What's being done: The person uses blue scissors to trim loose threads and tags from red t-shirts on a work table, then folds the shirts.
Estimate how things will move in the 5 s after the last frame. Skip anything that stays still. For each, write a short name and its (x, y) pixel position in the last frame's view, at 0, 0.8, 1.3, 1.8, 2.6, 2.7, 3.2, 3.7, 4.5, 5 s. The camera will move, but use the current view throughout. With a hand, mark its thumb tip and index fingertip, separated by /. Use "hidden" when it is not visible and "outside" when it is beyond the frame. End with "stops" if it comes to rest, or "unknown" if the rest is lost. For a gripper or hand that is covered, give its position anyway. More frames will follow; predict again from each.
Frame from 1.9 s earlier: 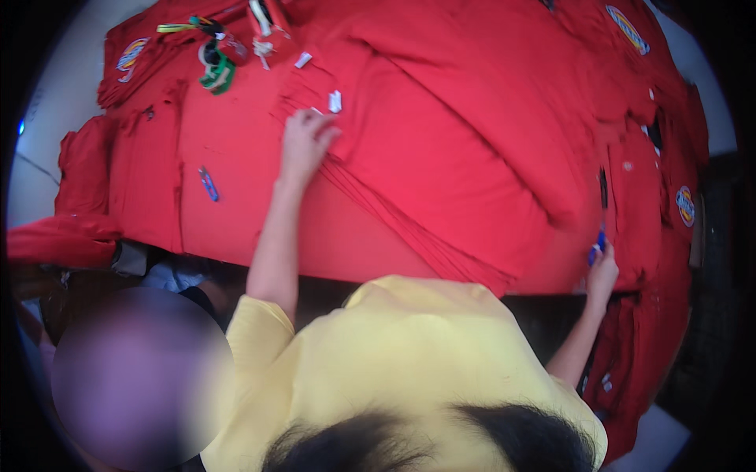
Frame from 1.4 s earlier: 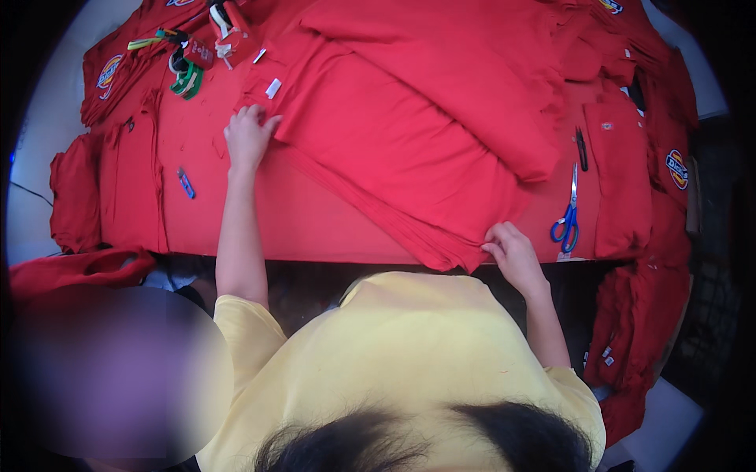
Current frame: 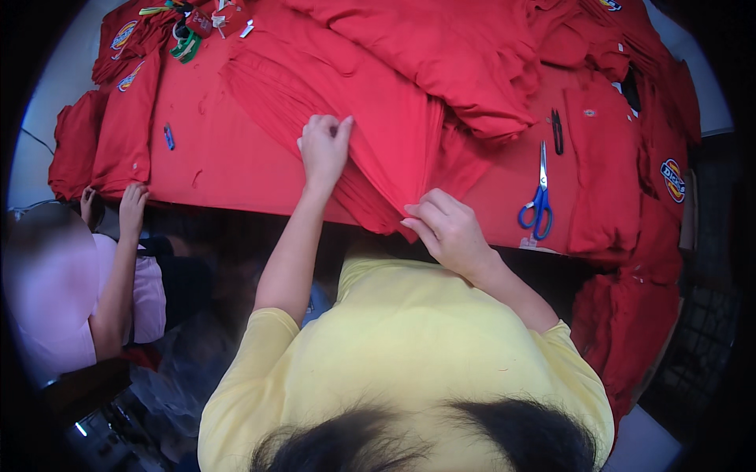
blue-handled scissors: (541, 196) (541, 196) (541, 196) (541, 196) (561, 211) (572, 177) (387, 89) (348, 102) (294, 73) (287, 72)
red t-shirt: (372, 112) (369, 112) (345, 103) (347, 113) (342, 99) (342, 97) (336, 85) (329, 85) (334, 86) (329, 79)
left hand: (346, 121)/(335, 131) (332, 142)/(321, 139) (298, 93)/(309, 86) (217, 68)/(238, 60) (248, 72)/(242, 60) (252, 72)/(244, 57) (261, 71)/(256, 61) (251, 66)/(253, 61) (253, 64)/(252, 56) (253, 63)/(250, 52)
right hand: (413, 218)/(414, 206) (432, 220)/(421, 208) (447, 216)/(449, 209) (509, 199)/(513, 194) (559, 216)/(562, 207) (565, 200)/(568, 185) (403, 112)/(396, 84) (365, 120)/(358, 95) (316, 92)/(313, 68) (305, 91)/(305, 67)

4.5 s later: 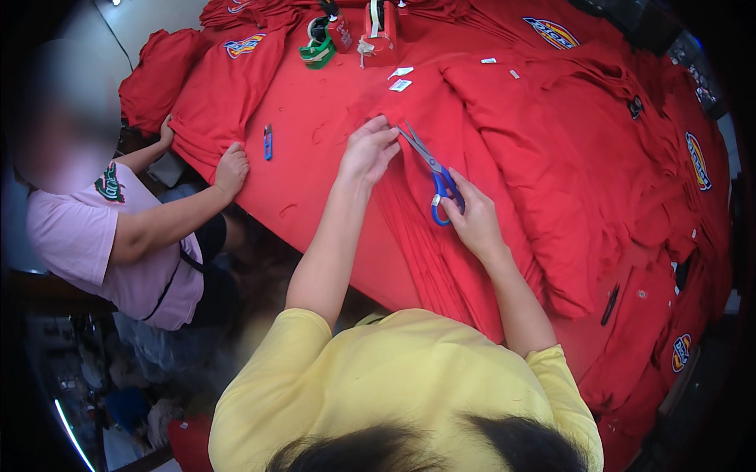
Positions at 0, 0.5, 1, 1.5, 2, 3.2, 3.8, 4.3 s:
blue-handled scissors: (437, 173) (430, 167) (426, 163) (420, 152) (423, 156) (429, 144) (432, 142) (581, 219)
red t-shirt: (461, 195) (463, 191) (461, 189) (464, 185) (446, 183) (468, 181) (471, 186) (450, 192)
left hand: (394, 129)/(393, 115) (396, 131)/(395, 113) (395, 130)/(394, 111) (393, 124)/(393, 105) (385, 114)/(383, 106) (400, 121)/(402, 105) (406, 125)/(405, 108) (363, 106)/(364, 98)
right hand: (446, 199)/(453, 171) (436, 192)/(444, 163) (436, 184)/(435, 166) (427, 176)/(432, 152) (435, 175)/(430, 157) (437, 173)/(445, 140) (448, 165)/(447, 139) (579, 245)/(580, 220)

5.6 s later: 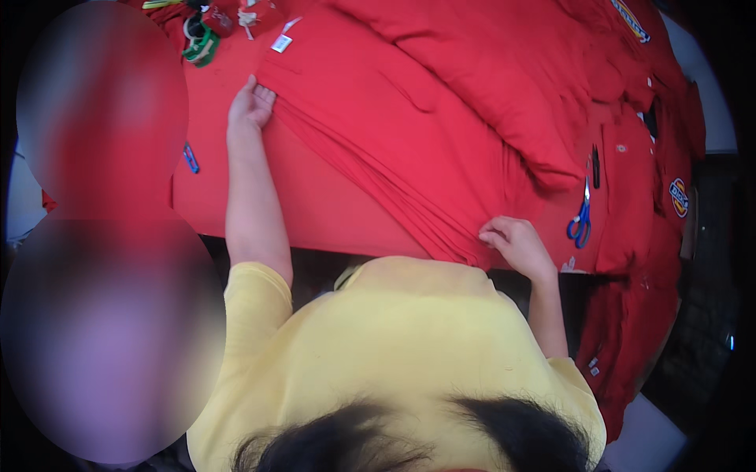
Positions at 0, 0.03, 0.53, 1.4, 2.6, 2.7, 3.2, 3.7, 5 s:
red t-shirt: (390, 142) (390, 142) (391, 109) (398, 134) (334, 97) (332, 100) (332, 107) (350, 102) (389, 102)
left hand: (247, 76)/(258, 72) (250, 74)/(260, 70) (263, 72)/(269, 68) (245, 75)/(254, 76) (300, 71)/(312, 63) (305, 70)/(317, 64) (288, 65)/(309, 56) (264, 62)/(288, 52) (281, 55)/(291, 56)
right hand: (483, 233)/(483, 227) (482, 227)/(481, 221) (298, 66)/(297, 62) (591, 230)/(590, 220) outside outside (283, 0)/outside (285, 49)/(290, 45) (419, 155)/(428, 157)

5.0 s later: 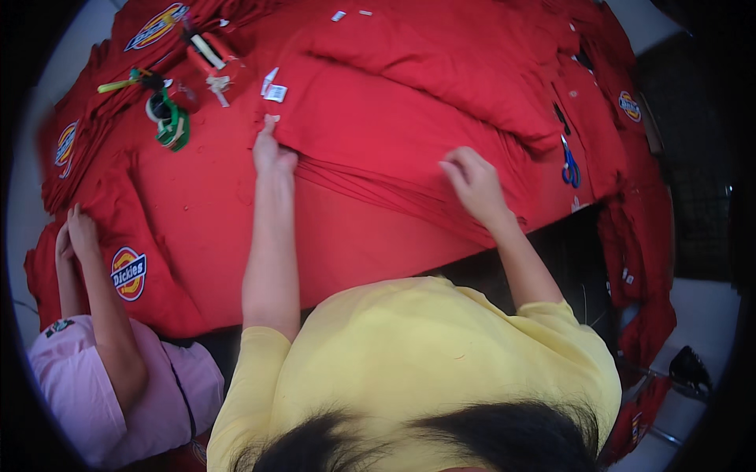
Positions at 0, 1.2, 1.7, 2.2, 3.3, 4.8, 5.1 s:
blue-handled scissors: (568, 159) (568, 159) (564, 156) (571, 157) (541, 192) (520, 175) (519, 176)
red t-shirt: (396, 130) (426, 77) (433, 75) stops
red t-shirt: hidden (426, 163) (426, 163) (438, 163) (436, 162) (419, 154) (402, 152)
left hand: (269, 114)/(277, 112) (415, 81)/(389, 47) (441, 173)/(426, 179) (465, 178)/(460, 174) (508, 204)/(500, 190) (475, 177)/(473, 171) (384, 141)/(379, 134)
right hand: (446, 165)/(452, 165) (514, 139)/(513, 120) (566, 179)/(570, 164) (570, 177)/(563, 159) (547, 213)/(536, 188) (516, 200)/(512, 170) (518, 203)/(513, 172)

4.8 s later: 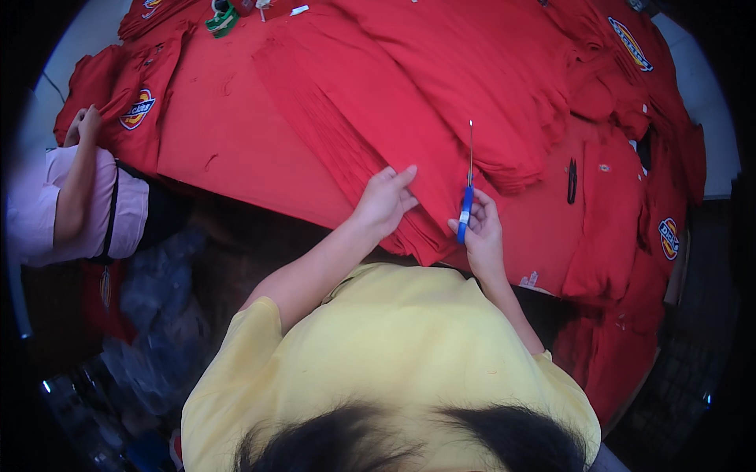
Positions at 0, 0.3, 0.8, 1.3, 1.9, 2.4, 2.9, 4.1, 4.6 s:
blue-handled scissors: (468, 195) (468, 198) (462, 202) (328, 68) (305, 47) (308, 47) (305, 44) (310, 44) (312, 42)
red t-shirt: (390, 130) (383, 124) (380, 116) (376, 100) (367, 89) (366, 84) stops
left hand: (411, 167)/(418, 163) (349, 95)/(355, 90) (283, 63)/(297, 64) (285, 32)/(291, 29) (283, 35)/(286, 27) (286, 34)/(285, 26) (292, 40)/(292, 26) stops
right hand: (451, 221)/(469, 190) (454, 227)/(470, 195) (464, 229)/(471, 201) (343, 94)/(355, 67) (318, 69)/(328, 46) (324, 66)/(328, 49) (320, 65)/(328, 45) (325, 68)/(329, 42) (327, 64)/(332, 41)

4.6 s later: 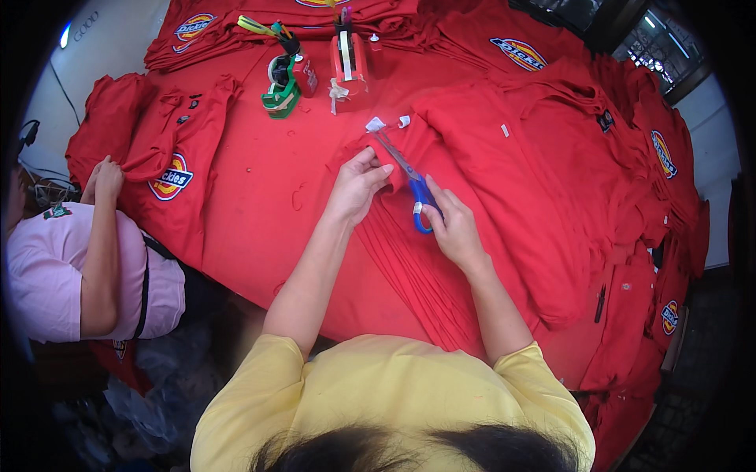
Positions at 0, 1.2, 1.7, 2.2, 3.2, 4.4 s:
blue-handled scissors: (415, 181) (565, 355) (566, 346) stops
red t-shirt: (455, 224) (455, 252) (459, 255) (457, 246) (560, 255) hidden
red t-shirt: hidden hidden hidden hidden (472, 289) (546, 200)
left hand: (390, 165)/(391, 151) (369, 195)/(355, 189) (426, 237)/(429, 218) (409, 315)/(425, 296) (429, 275)/(413, 273) (413, 256)/(409, 250)
right hand: (425, 207)/(430, 177) (560, 363)/(570, 359) (503, 363)/(512, 351) (519, 341)/(527, 334) (542, 343)/(542, 337) (604, 285)/(599, 279)

